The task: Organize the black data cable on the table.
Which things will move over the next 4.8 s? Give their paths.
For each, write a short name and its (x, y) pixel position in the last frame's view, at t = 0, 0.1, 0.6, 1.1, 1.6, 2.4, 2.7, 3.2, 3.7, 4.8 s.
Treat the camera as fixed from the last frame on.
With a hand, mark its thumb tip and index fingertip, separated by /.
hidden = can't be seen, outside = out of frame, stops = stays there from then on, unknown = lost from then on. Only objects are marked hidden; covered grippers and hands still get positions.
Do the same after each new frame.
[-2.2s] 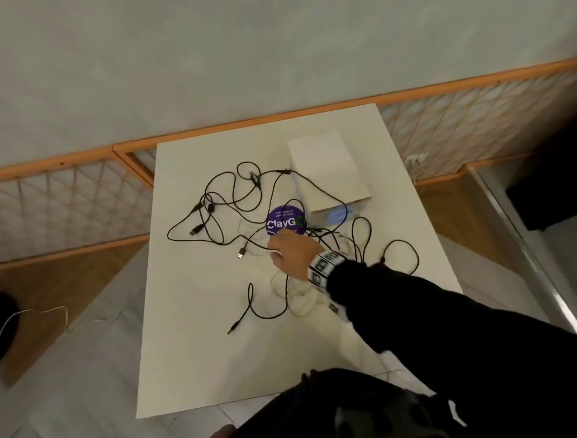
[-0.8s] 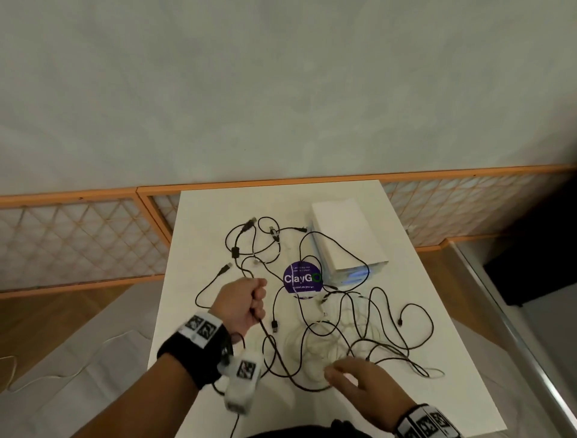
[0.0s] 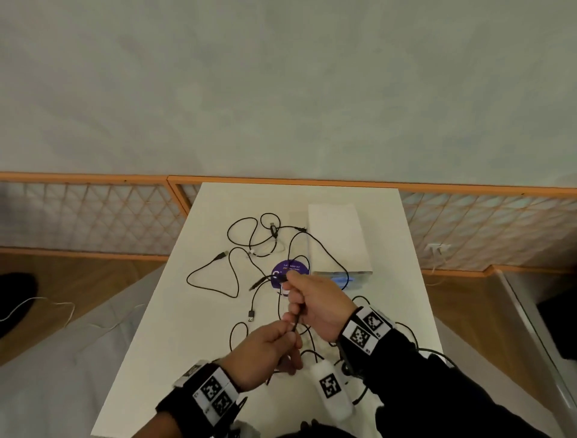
thick black USB cable: (296, 321) (296, 340) (294, 319) (304, 330) (265, 294) (261, 205) (224, 203) (251, 265) (256, 308) (308, 350)
left hand: (298, 334)/(300, 349) (297, 313)/(309, 326) (221, 206)/(240, 219) (306, 285)/(303, 292) (260, 248)/(267, 260) (182, 248)/(192, 254) (214, 249)/(213, 264) (276, 228)/(279, 250) (232, 251)/(243, 270) (302, 290)/(303, 299)
right hand: (289, 272)/(283, 285) (300, 276)/(291, 287) (339, 357)/(347, 372) (304, 303)/(298, 302) (279, 291)/(270, 290) (320, 223)/(320, 231) (292, 186)/(285, 191) (277, 263)/(284, 270) (300, 260)/(296, 273) (323, 324)/(332, 282)

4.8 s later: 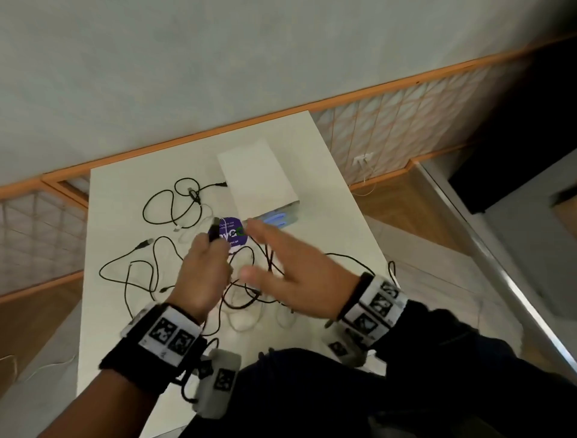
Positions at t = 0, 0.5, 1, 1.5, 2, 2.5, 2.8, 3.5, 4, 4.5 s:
thick black USB cable: (242, 298) (267, 240) (310, 235) (305, 229) (279, 263) (245, 331) (237, 324) (237, 253) (228, 243) (185, 229)
left hand: (221, 244)/(224, 252) (140, 195)/(128, 220) (135, 211)/(143, 236) (145, 246)/(164, 259) (154, 246)/(169, 256) (174, 269)/(162, 290) (195, 268)/(204, 282) (137, 243)/(147, 239) (177, 221)/(189, 230) (160, 257)/(173, 267)
right hand: (241, 269)/(245, 225) (336, 226)/(355, 235) (403, 188)/(399, 196) (398, 171)/(411, 174) (327, 253)/(323, 240) (280, 302)/(290, 292) (239, 268)/(258, 278) (289, 258)/(298, 267) (242, 218)/(249, 232) (223, 160)/(234, 178)

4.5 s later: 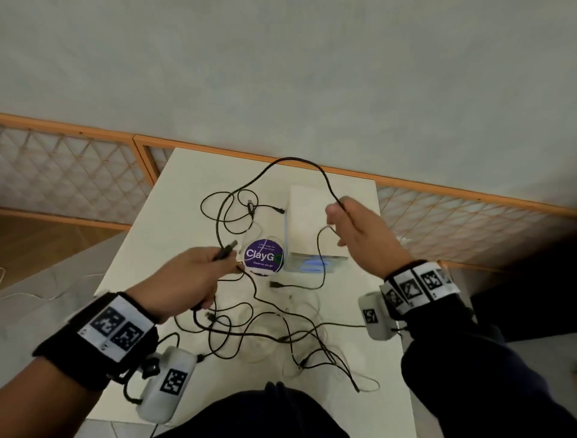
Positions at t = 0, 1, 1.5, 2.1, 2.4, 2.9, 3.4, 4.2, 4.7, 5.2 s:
thick black USB cable: (270, 244) (277, 304) (285, 318) (289, 316) (290, 318) (283, 280) (287, 296) (281, 241) (324, 249) (303, 282)
left hand: (238, 258)/(241, 270) (274, 225)/(283, 244) (240, 219)/(250, 229) (304, 276)/(308, 260) (300, 264)/(300, 279) (224, 127)/(234, 169) (217, 222)/(211, 239) (246, 179)/(246, 204) (284, 274)/(279, 286) (274, 260)/(278, 271)
right hand: (331, 204)/(330, 221) (288, 249)/(280, 253) (349, 286)/(339, 290) (303, 278)/(289, 274) (300, 277)/(295, 251) (294, 299)/(309, 313) (354, 271)/(365, 289) (366, 267)/(364, 283) (425, 264)/(419, 271) (394, 294)/(396, 294)

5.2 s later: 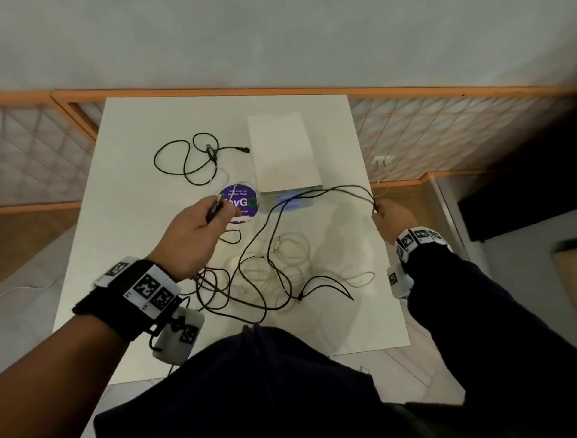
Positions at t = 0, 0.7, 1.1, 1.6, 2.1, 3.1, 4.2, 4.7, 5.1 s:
thick black USB cable: (275, 221) (284, 266) (270, 263) (233, 261) (264, 267) (242, 285) (225, 224) (266, 262) (271, 296)
thin black USB cable: (266, 266) (266, 266) (219, 276) (216, 263) (253, 189) (207, 217) (223, 213) (276, 257) (264, 288)
left hand: (230, 203)/(238, 215) (186, 191)/(200, 202) (177, 199)/(191, 209) (177, 196)/(190, 210) (258, 227)/(252, 242) (228, 238)/(232, 234) (87, 125)/(105, 151) (204, 209)/(185, 221) (291, 237)/(265, 232)
right hand: (375, 213)/(378, 214) (281, 293)/(281, 284) (243, 269)/(234, 262) (251, 255)/(268, 268) (297, 185)/(290, 199) (249, 202)/(229, 219) (290, 233)/(313, 243) (318, 209)/(330, 224) (284, 246)/(274, 219)

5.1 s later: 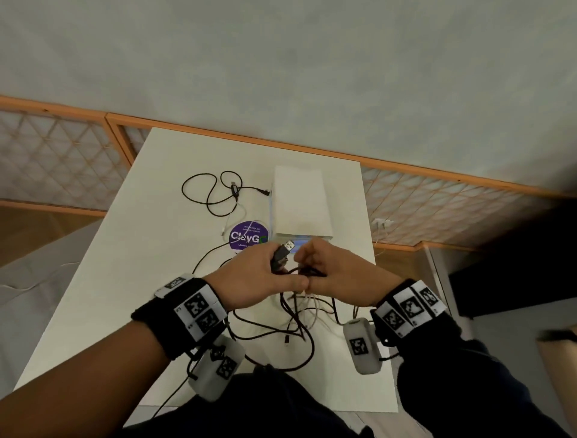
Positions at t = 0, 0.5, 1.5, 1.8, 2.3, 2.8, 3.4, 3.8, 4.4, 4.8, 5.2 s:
thick black USB cable: (284, 330) (252, 297) (241, 311) (233, 316) (260, 308) (283, 331) (245, 323) (242, 321) (254, 315) (220, 279) (232, 270)
thin black USB cable: (296, 316) (281, 297) (267, 256) (283, 270) (320, 277) (318, 307) (258, 322) (250, 318) (262, 307) (223, 278) (237, 270)
thin black USB cable: (225, 253) (225, 253) (225, 253) (225, 253) (225, 253) (225, 253) (233, 276) (226, 281) (223, 245) (215, 244) (229, 260)
white data cable: (305, 312) (291, 293) (255, 246) (266, 262) stops
left hand: (310, 278)/(290, 269) (253, 241)/(253, 245) (240, 270)/(239, 272) (219, 282)/(220, 285) (243, 267)/(244, 280) (238, 263)/(227, 275) (223, 278)/(193, 294) (220, 287)/(183, 301) (248, 260)/(252, 260) (209, 211)/(216, 232) (179, 200)/(166, 231)
right hand: (302, 285)/(295, 260) (296, 307)/(297, 309) (275, 216)/(275, 220) (332, 238)/(337, 252) (401, 265)/(397, 259) (375, 291)/(373, 285) (244, 294)/(247, 291) (248, 303)/(255, 303) (259, 268)/(257, 270) (245, 283)/(240, 288) (259, 271)/(255, 275)

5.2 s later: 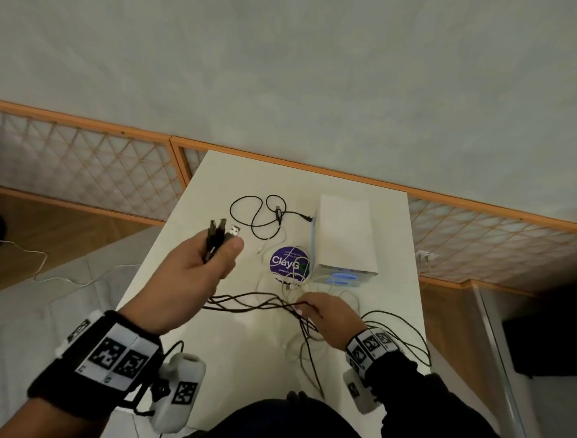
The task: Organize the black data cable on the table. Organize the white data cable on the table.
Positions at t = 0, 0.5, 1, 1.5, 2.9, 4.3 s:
thick black USB cable: (279, 304) (293, 342) (297, 339) (291, 344) (274, 360) (283, 328)
thin black USB cable: (284, 304) (298, 346) (304, 345) (300, 350) (279, 358) (287, 329)
thin black USB cable: (293, 312) (292, 286) (284, 288) (296, 244) (270, 348) (273, 319)
white data cable: (311, 289) (311, 289) (311, 289) (311, 289) (295, 288) (287, 282)
left hand: (242, 238)/(227, 265) (270, 289)/(259, 298) (274, 270)/(267, 278) (229, 247)/(214, 260) (243, 311)/(234, 326) (252, 276)/(254, 272)
right hand: (302, 304)/(297, 307) (293, 248)/(281, 251) (284, 266)/(286, 274) (370, 268)/(359, 276) (292, 301)/(298, 304) (306, 267)/(303, 273)

